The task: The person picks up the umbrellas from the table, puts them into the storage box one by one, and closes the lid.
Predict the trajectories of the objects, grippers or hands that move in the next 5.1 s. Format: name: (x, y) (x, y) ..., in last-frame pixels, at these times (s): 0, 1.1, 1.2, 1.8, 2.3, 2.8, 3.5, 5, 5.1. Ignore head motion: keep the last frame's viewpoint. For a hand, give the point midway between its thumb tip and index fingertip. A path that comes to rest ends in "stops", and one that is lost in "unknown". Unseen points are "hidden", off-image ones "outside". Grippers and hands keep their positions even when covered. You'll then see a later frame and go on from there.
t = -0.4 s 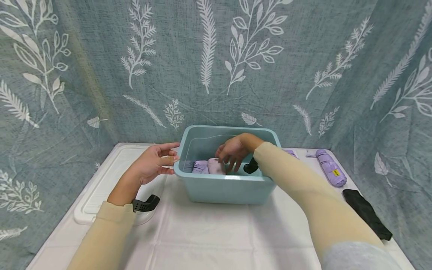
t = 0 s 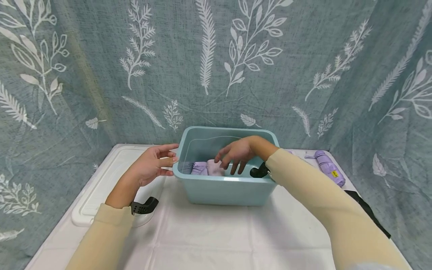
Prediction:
black folded umbrella: (367, 211) (367, 211) (367, 211) (367, 211) (367, 211) (367, 211) (367, 211) hidden (361, 219)
right hand: (210, 163) (237, 143) (241, 142) (277, 146) (301, 165) (318, 182) (336, 198) unknown

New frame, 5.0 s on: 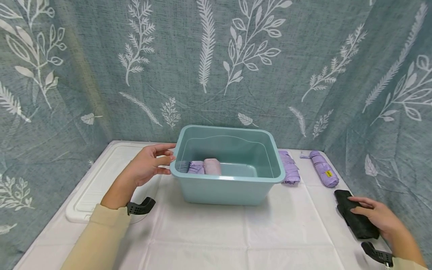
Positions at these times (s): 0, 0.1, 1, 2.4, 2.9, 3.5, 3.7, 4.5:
black folded umbrella: hidden (355, 214) (353, 214) (346, 212) (336, 204) (322, 190) (319, 184) (300, 168)

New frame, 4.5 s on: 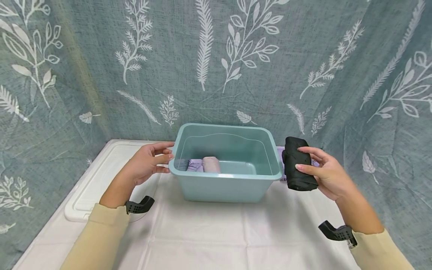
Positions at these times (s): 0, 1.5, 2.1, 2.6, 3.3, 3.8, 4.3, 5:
black folded umbrella: (299, 164) (258, 140) (246, 141) (238, 147) (231, 160) (229, 164) (230, 166) (232, 168)
right hand: (286, 158) (244, 132) (231, 133) (221, 140) (215, 154) (213, 157) (215, 163) (218, 166)

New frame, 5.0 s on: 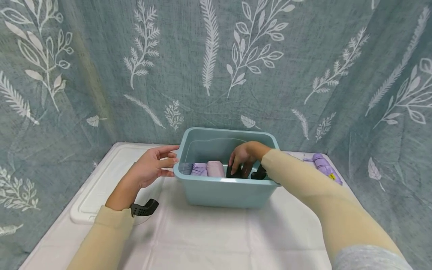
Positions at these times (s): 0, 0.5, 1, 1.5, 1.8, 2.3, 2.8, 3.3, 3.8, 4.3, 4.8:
right hand: (222, 170) (220, 167) (216, 167) (214, 168) (214, 165) (216, 158) (223, 149) (238, 138) (260, 134) (285, 140) (313, 147)

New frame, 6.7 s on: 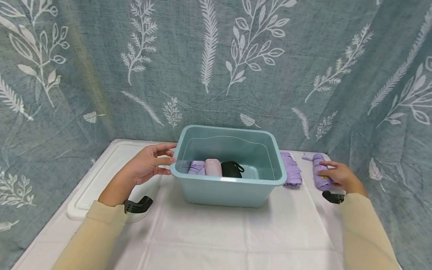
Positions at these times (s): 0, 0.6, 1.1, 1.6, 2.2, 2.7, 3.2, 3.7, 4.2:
purple folded umbrella with yellow label: (321, 172) (321, 174) (319, 174) (318, 173) (320, 173) (320, 173) (318, 174) (318, 178) (315, 179)

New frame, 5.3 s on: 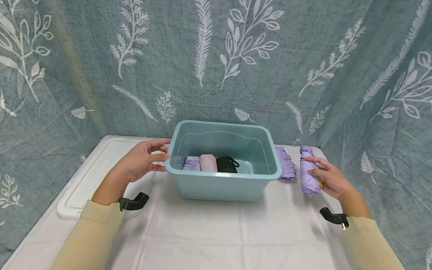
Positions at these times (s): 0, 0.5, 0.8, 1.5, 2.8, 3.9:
purple folded umbrella with yellow label: (309, 170) (307, 166) (303, 163) (292, 152) (268, 146) (248, 152)
right hand: (295, 164) (291, 161) (288, 158) (278, 145) (250, 140) (230, 149)

